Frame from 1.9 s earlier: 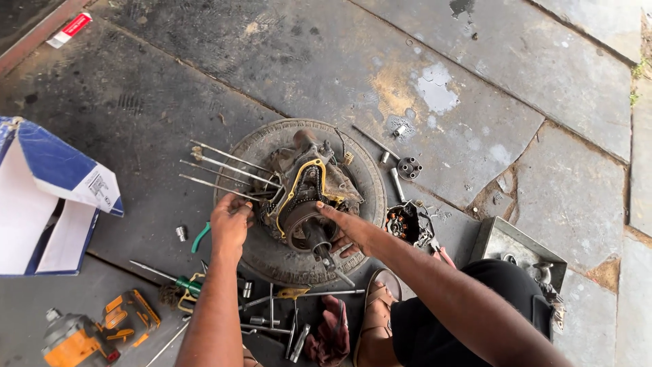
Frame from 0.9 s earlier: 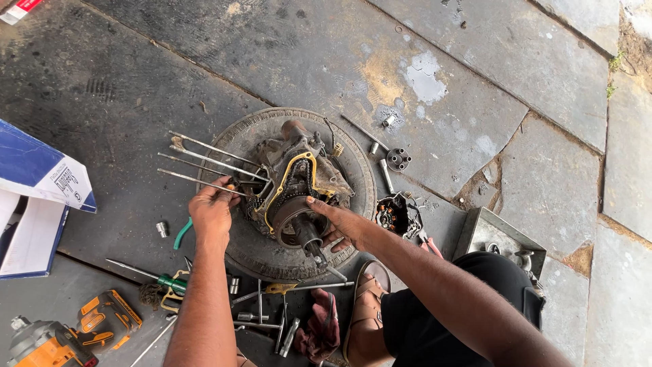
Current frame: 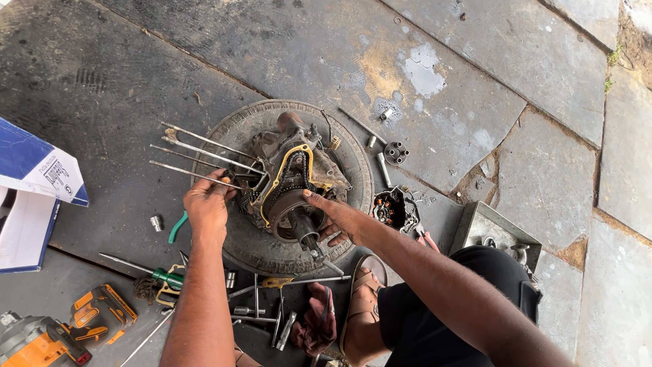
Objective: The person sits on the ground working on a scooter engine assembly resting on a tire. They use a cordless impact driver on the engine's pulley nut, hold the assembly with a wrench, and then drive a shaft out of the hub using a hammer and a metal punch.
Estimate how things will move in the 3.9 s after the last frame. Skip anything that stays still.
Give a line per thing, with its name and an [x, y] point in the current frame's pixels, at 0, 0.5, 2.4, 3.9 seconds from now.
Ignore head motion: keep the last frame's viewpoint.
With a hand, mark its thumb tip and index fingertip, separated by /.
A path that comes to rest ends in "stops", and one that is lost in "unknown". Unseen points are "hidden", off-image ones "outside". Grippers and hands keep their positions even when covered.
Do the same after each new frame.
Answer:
large open-end wrench: hidden hidden [77, 160] [225, 228]
left hand: [226, 180]/[226, 171] [224, 181]/[225, 172] outside/[14, 183] [216, 204]/[227, 214]

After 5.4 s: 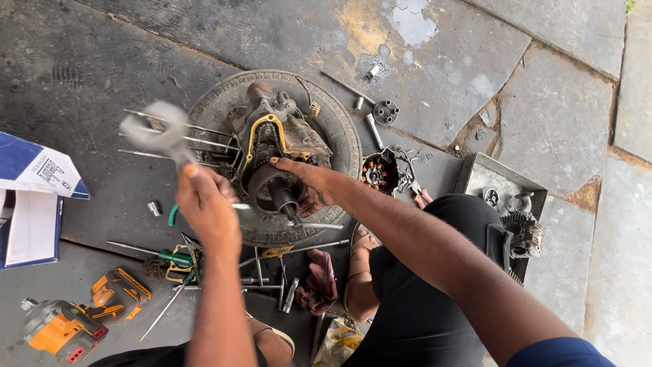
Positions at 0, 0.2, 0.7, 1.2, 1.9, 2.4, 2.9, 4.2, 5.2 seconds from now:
scooter engine assembly: [273, 149] [273, 150] [274, 148] [273, 149] [273, 149] [274, 152] [274, 150] [281, 154] [279, 166]
large open-end wrench: [191, 168] [192, 199] [193, 199] [205, 220] [187, 201] [202, 215] [210, 204] [224, 206] [208, 215]
T-handle flywheel puller: [293, 216] [291, 218] [292, 220] [292, 220] [292, 220] [295, 225] [296, 225] [303, 227] [299, 233]
left hand: [193, 167]/[215, 181] [225, 198]/[204, 206] [213, 202]/[220, 197] [207, 221]/[225, 205] [152, 186]/[185, 199] [175, 197]/[194, 215] [197, 181]/[211, 202] [203, 186]/[213, 204] [163, 194]/[171, 207]
right hand: [276, 159]/[284, 181] [276, 163]/[287, 179] [275, 163]/[285, 181] [273, 166]/[285, 184] [274, 165]/[281, 190] [271, 168]/[283, 184] [269, 168]/[289, 185] [295, 167]/[286, 199] [288, 182]/[293, 211]

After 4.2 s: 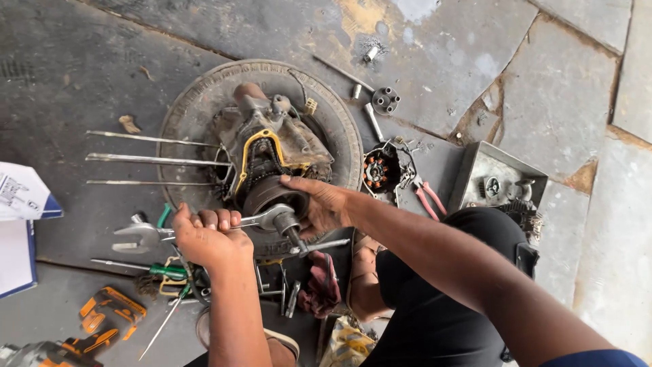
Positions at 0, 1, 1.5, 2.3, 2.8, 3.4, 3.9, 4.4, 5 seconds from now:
scooter engine assembly: [268, 157] [267, 165] [253, 148] [276, 152] [249, 161] [249, 152] [259, 160] [247, 153] [253, 154]
large open-end wrench: [207, 227] [189, 246] [206, 252] [265, 171] [198, 244] [204, 221] [228, 207] [202, 244] [224, 205]
T-handle flywheel puller: [296, 240] [294, 253] [293, 254] [289, 250] [287, 247] [286, 247] [287, 250] [292, 250] [282, 237]
left hand: [179, 206]/[194, 228] [131, 230]/[143, 243] [163, 236]/[170, 242] [285, 158]/[273, 162] [142, 229]/[159, 247] [207, 204]/[213, 214] [236, 180]/[233, 188] [173, 227]/[184, 249] [239, 196]/[238, 205]
right hand: [285, 176]/[275, 204] [278, 192]/[283, 215] [265, 203]/[268, 214] [271, 214]/[274, 228] [260, 195]/[263, 208] [265, 207]/[270, 212] [267, 202]/[276, 219] [268, 209]/[275, 222] [275, 219]/[279, 228]

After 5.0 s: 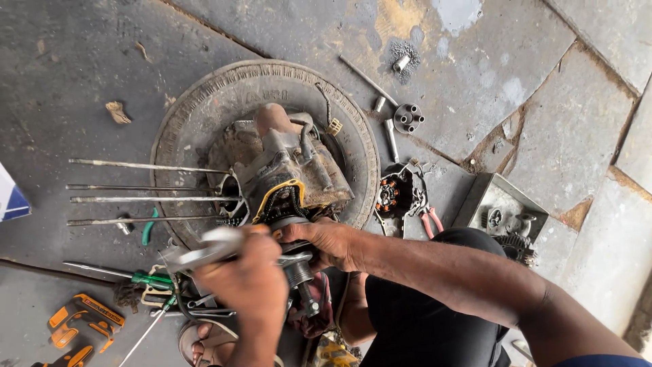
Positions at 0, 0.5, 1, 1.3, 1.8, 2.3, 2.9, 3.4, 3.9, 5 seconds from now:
scooter engine assembly: [279, 183] [276, 175] [288, 192] [286, 182] [288, 191] [301, 268] [242, 299] stops
large open-end wrench: [239, 250] [307, 231] [222, 296] [220, 279] [248, 267] outside outside outside outside outside
dark red rag: [316, 314] [316, 314] [316, 314] [316, 314] [316, 314] [316, 314] [316, 314] [276, 289] [203, 360] [204, 314]
T-handle flywheel puller: [304, 287] [311, 291] [317, 295] [313, 288] [316, 298] [292, 340] stops
left hand: [256, 231]/[255, 246] [324, 213]/[326, 215] [208, 260]/[206, 289] [227, 259]/[218, 281] [260, 223]/[263, 254] [87, 291]/[105, 319] [159, 249]/[166, 247] [200, 233]/[185, 249] [191, 256]/[196, 255] [216, 269]/[217, 264]
right hand: [284, 238]/[282, 238] [305, 216]/[294, 228] [291, 234]/[287, 235] [293, 233]/[288, 238] [295, 223]/[293, 241] [337, 213]/[309, 215] [317, 249]/[321, 244] [280, 237]/[286, 248] [281, 239]/[217, 268] [244, 271]/[225, 266]

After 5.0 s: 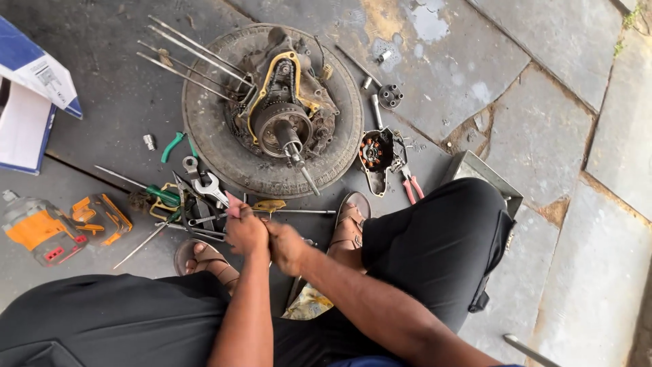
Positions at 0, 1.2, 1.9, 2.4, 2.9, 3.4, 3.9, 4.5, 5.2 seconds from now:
dark red rag: [237, 209] [259, 234] stops
left hand: [245, 204]/[245, 211] [213, 173]/[202, 162] [202, 140]/[198, 132] [199, 141]/[193, 131] [193, 144]/[189, 137] [202, 137]/[199, 132] [225, 148]/[223, 144] [270, 172]/[269, 150] [220, 142]/[191, 125]
right hand: [266, 220]/[250, 217] [280, 196]/[288, 207] [300, 216]/[293, 194] [306, 186]/[318, 149] [292, 200]/[292, 174] [295, 191]/[299, 175] [267, 216]/[264, 188] [327, 175]/[327, 155] [278, 194]/[283, 147]

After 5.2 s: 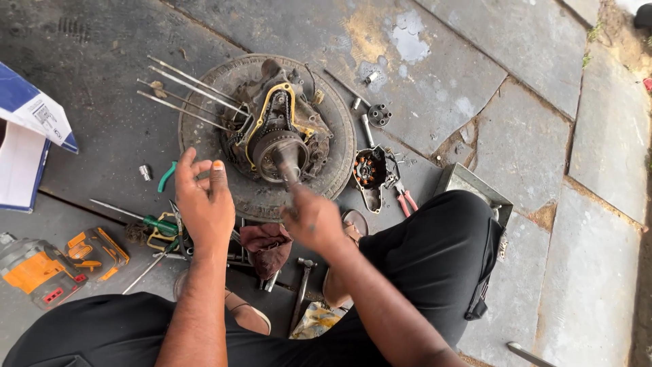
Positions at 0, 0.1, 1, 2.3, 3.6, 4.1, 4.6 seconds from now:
left hand: [222, 164]/[192, 150] [217, 165]/[189, 150] [215, 171]/[186, 156] [210, 170]/[182, 153] [212, 172]/[191, 157] [209, 168]/[191, 153] [199, 172]/[193, 159]
right hand: [281, 210]/[283, 163] [306, 199]/[322, 159] [264, 243]/[269, 207] [296, 209]/[312, 186] [263, 238]/[258, 204] [279, 237]/[258, 206] [281, 215]/[286, 176]

